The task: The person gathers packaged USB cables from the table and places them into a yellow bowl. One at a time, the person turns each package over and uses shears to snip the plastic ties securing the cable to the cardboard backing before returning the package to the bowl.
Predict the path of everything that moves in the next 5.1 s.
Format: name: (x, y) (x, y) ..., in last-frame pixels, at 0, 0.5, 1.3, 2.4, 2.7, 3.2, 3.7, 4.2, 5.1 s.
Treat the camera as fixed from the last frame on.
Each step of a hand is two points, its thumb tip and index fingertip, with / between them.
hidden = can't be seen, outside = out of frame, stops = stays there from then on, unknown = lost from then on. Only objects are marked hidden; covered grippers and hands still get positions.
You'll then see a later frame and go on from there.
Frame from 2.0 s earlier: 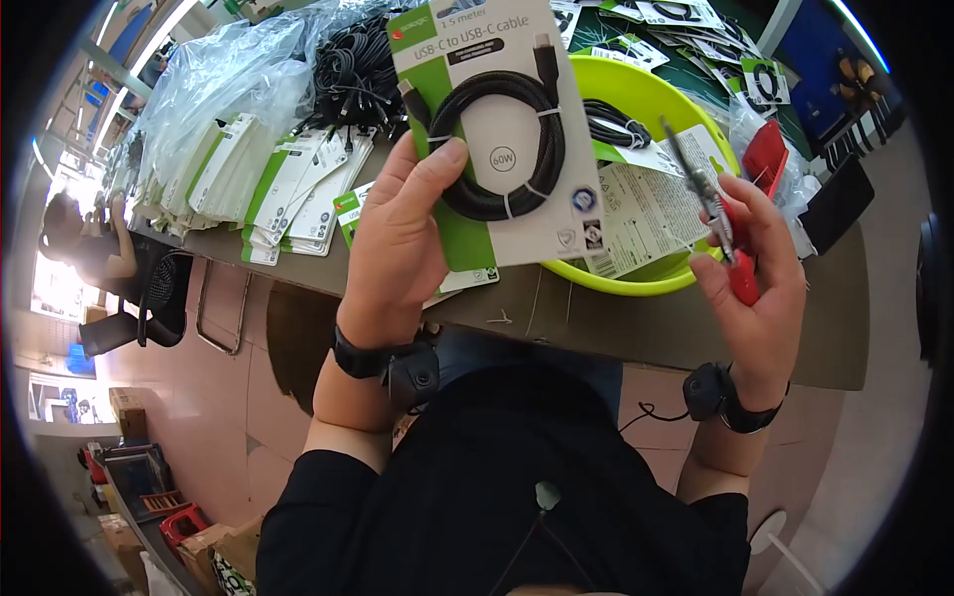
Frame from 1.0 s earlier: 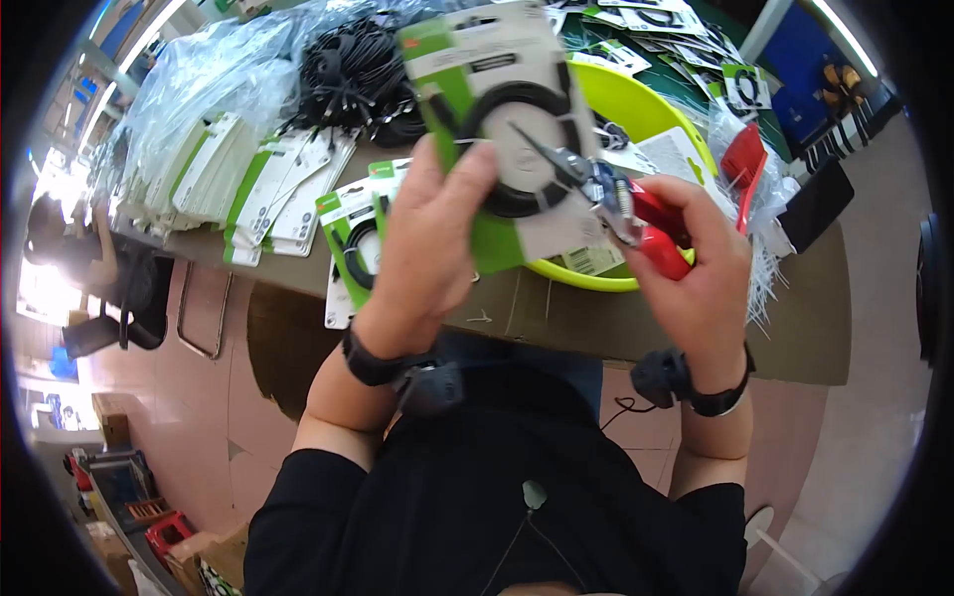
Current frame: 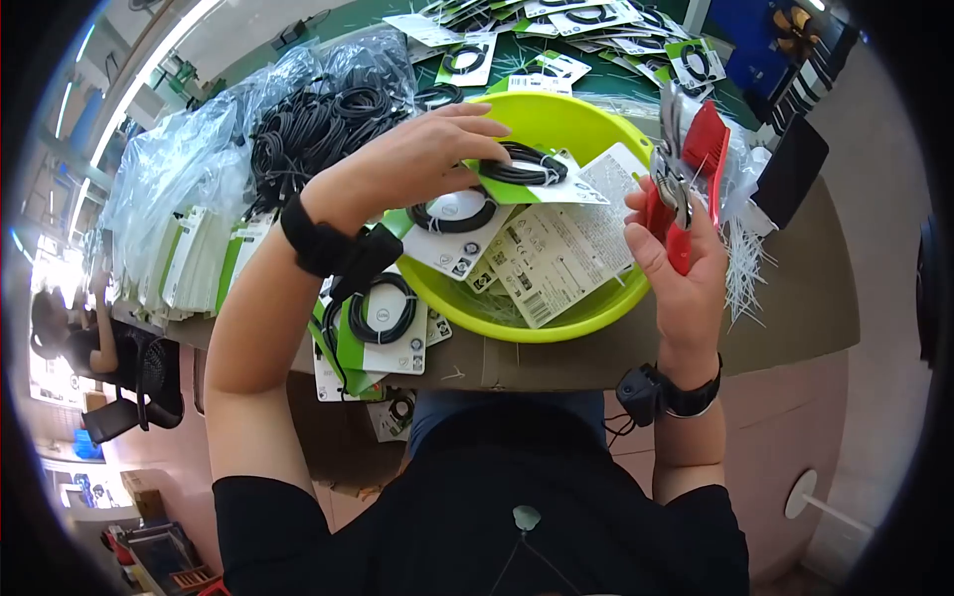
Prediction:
red-handled shears: (672, 186) (637, 224) (585, 261) (588, 234) (548, 257) (542, 259) (689, 168) (637, 208) (504, 220)
USB cable on green-white card: (537, 173) (438, 239) (420, 272) (460, 282) (471, 286) (474, 284) (514, 233) (420, 196) (415, 182)
left hand: (465, 162)/(500, 133) (379, 160)/(422, 169) (373, 202)/(414, 205) (409, 200)/(458, 214) (424, 203)/(481, 217) (425, 201)/(482, 211) (453, 245)/(456, 148) (399, 207)/(411, 164) (411, 212)/(411, 176)
right hand: (633, 232)/(647, 183) (655, 260)/(676, 193) (639, 284)/(626, 223) (628, 256)/(619, 187) (611, 264)/(582, 206) (608, 266)/(579, 211) (645, 213)/(617, 170) (609, 264)/(611, 179) (559, 268)/(550, 200)

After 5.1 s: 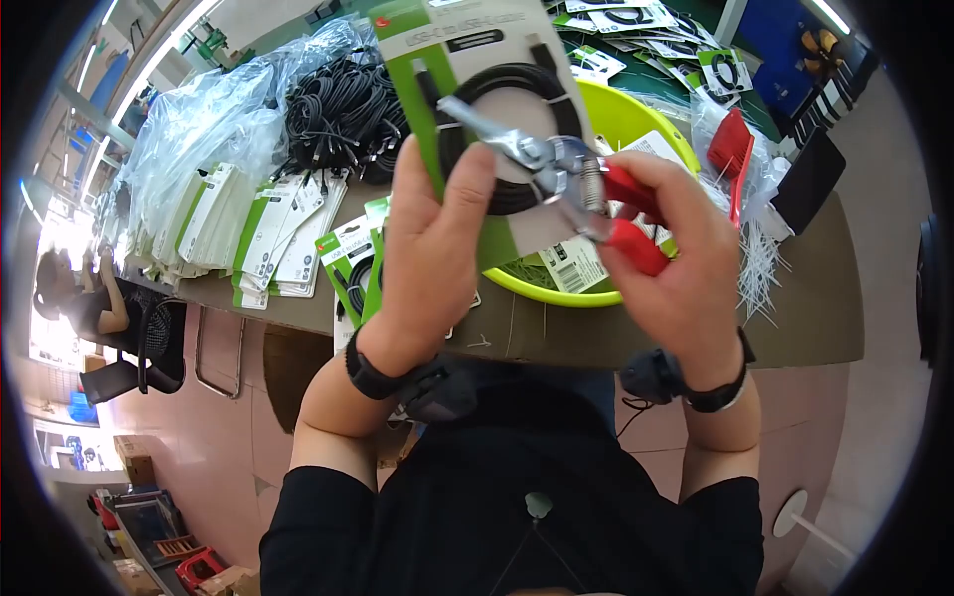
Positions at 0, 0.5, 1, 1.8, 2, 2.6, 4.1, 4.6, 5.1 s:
red-handled shears: (566, 176) (575, 186) (687, 151) (689, 171) (697, 185) (621, 248) (590, 201) (624, 206) (575, 247)
USB cable on green-white card: (495, 127) (424, 169) (382, 260) stops
USB cable on green-white card: hidden hidden (489, 177) (484, 125) (480, 120) (450, 155) (511, 202) (471, 194) (467, 186)
left hand: (485, 155)/(482, 127) (473, 212)/(456, 176) (335, 247)/(328, 222) (447, 128)/(427, 109) (425, 130)/(462, 124) (437, 185)/(524, 187) (478, 212)/(570, 223) (450, 188)/(549, 189) (433, 183)/(525, 166)
right hand: (612, 228)/(612, 161) (558, 224)/(559, 179) (649, 195)/(661, 151) (656, 213)/(670, 159) (659, 228)/(675, 165) (655, 283)/(659, 221) (639, 235)/(636, 160) (650, 242)/(652, 173) (628, 271)/(616, 210)

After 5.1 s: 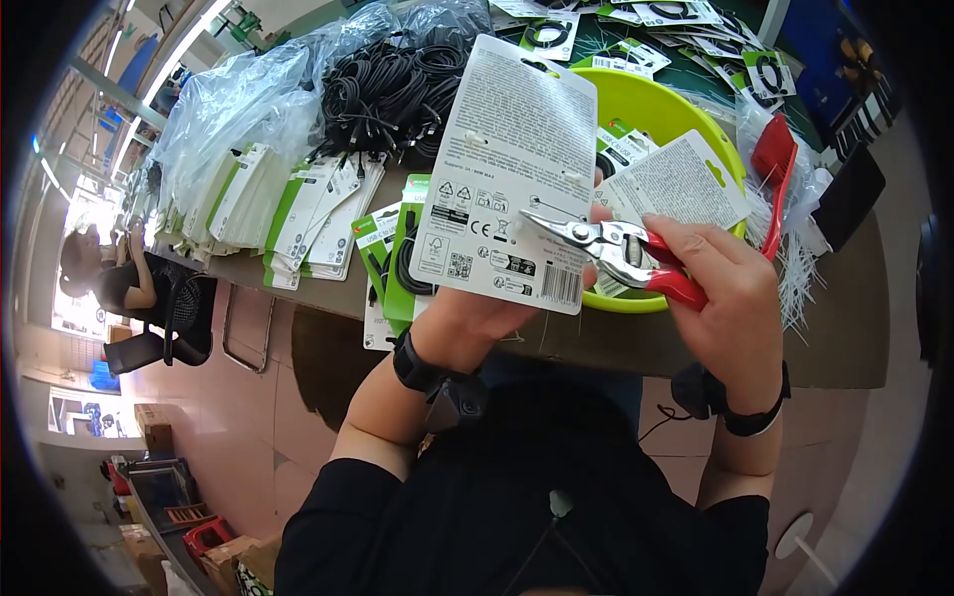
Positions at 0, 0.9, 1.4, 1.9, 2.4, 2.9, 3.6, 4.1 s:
red-handled shears: (619, 250) (638, 243) (667, 202) (574, 186) (765, 153) (780, 171) (689, 200) (681, 194)
USB cable on green-white card: (510, 179) (496, 141) (516, 139) (489, 137) (463, 274) stops
USB cable on green-white card: (660, 197) (660, 197) (660, 197) (660, 197) (660, 197) (655, 197) (560, 136) (567, 140)
left hand: (475, 175)/(572, 162) (468, 153)/(473, 120) (489, 155)/(493, 124) (464, 183)/(453, 149) (428, 195)/(406, 144) (622, 196)/(615, 181) (505, 151)/(524, 134) (517, 163)/(536, 140)
right hand: (671, 279)/(663, 215) (699, 270)/(690, 205) (659, 248)/(674, 184) (616, 222)/(632, 172) (718, 199)/(732, 152) (733, 208)/(748, 164) (726, 240)/(735, 175) (715, 241)/(718, 180)

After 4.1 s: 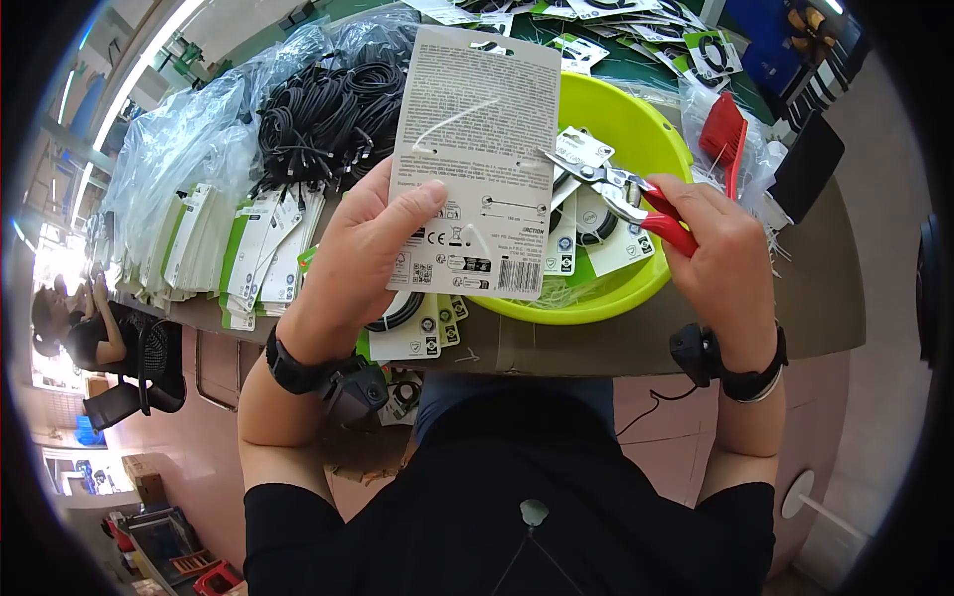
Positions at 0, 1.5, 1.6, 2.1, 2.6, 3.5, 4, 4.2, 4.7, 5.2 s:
red-handled shears: (622, 194) (593, 217) (656, 168) (653, 121) (563, 229) (564, 203) (567, 207) (589, 183) (606, 208) (503, 247)
USB cable on green-white card: (477, 164) (482, 169) (475, 149) (507, 161) (399, 150) (369, 127) (371, 127) (377, 129) (473, 146) (441, 178)
left hand: (437, 189)/(459, 159) (455, 174)/(480, 142) (466, 176)/(486, 141) (458, 142)/(472, 106) (373, 135)/(403, 108) (369, 134)/(371, 99) (364, 126)/(381, 94) (378, 131)/(394, 104) (484, 199)/(490, 161) (438, 241)/(442, 207)
right hand: (664, 237)/(661, 173) (641, 240)/(630, 184) (625, 218)/(634, 164) (604, 177)/(588, 142) (618, 260)/(610, 196) (625, 249)/(609, 170) (628, 241)/(614, 174) (608, 243)/(602, 178) (587, 239)/(599, 192) (562, 254)/(546, 204)

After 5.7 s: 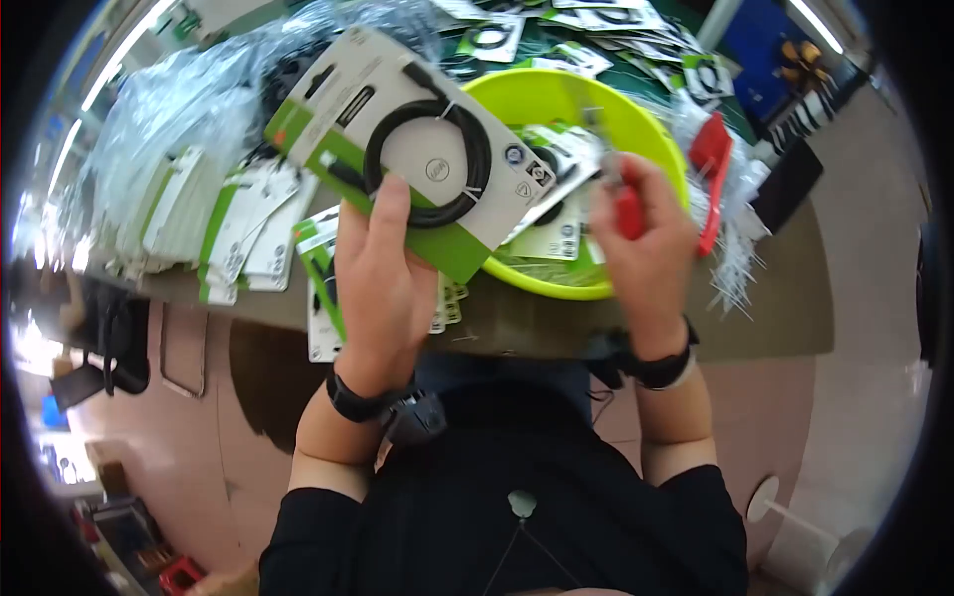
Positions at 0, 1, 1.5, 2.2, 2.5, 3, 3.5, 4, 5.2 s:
red-handled shears: (613, 171) (612, 196) (543, 224) (544, 188) (665, 159) (705, 166) (712, 171) (615, 219) (597, 190)
USB cable on green-white card: (410, 153) (431, 155) (439, 189) (401, 154) (384, 225) stops
USB cable on green-white card: (549, 176) (549, 176) (549, 176) (549, 176) (549, 176) (554, 181) (540, 87) (501, 154) (520, 177)
left hand: (384, 171)/(386, 139) (463, 200)/(444, 177) (428, 200)/(440, 174) (379, 199)/(371, 168) (337, 220)/(321, 187) (510, 168)/(492, 149) (470, 72)/(471, 84) (454, 156)/(548, 177) (477, 186)/(571, 222)
right hand: (596, 198)/(613, 160) (583, 219)/(597, 178) (531, 241)/(534, 198) (570, 221)/(579, 178) (636, 189)/(653, 154) (662, 188)/(688, 152) (670, 196)/(696, 155) (650, 253)/(660, 187) (648, 225)/(646, 149)

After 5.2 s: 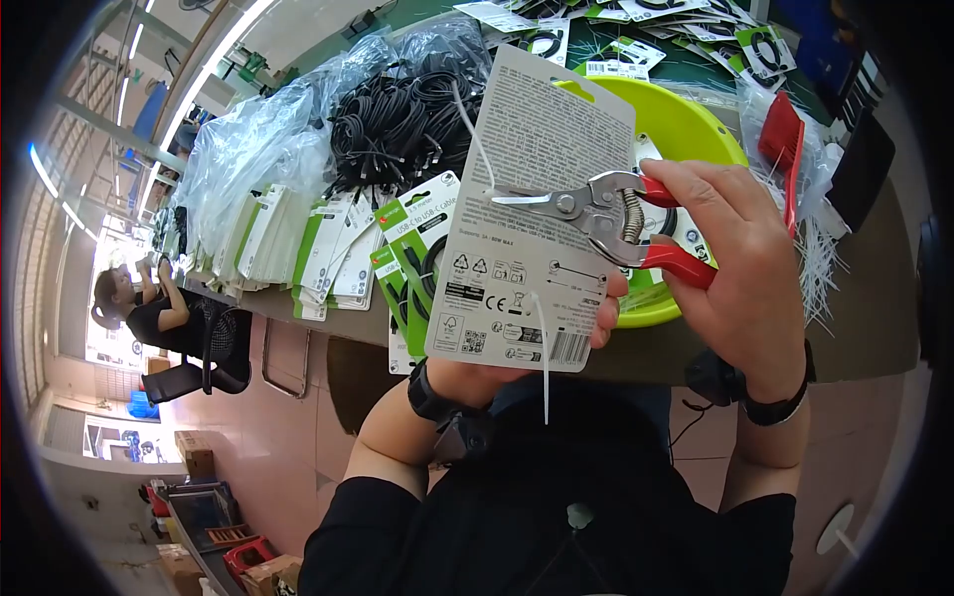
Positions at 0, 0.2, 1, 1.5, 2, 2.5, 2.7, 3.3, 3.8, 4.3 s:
red-handled shears: (616, 216) (613, 216) (604, 256) (701, 209) (626, 245) (587, 202) (574, 201) (704, 162) (723, 164) (750, 165)
USB cable on green-white card: (534, 212) (537, 211) (489, 209) (491, 171) (484, 165) (484, 160) (505, 166) (440, 225) hidden hidden
USB cable on green-white card: (592, 203) (592, 203) (592, 203) (592, 203) (592, 203) (592, 203) (592, 203) (592, 203) (609, 208) (583, 131)
left hand: (497, 224)/(602, 248) (495, 224)/(603, 246) (465, 209)/(554, 182) (447, 190)/(470, 157) (470, 220)/(458, 178) (482, 202)/(477, 160) (511, 224)/(502, 178) (413, 216)/(385, 169) (570, 211)/(554, 200) (539, 128)/(525, 91)
right hand: (682, 247)/(659, 164) (681, 247)/(655, 166) (667, 263)/(644, 200) (708, 254)/(710, 176) (693, 271)/(670, 205) (619, 256)/(623, 185) (589, 257)/(592, 195) (678, 196)/(696, 147) (689, 200)/(714, 150) (714, 206)/(736, 150)

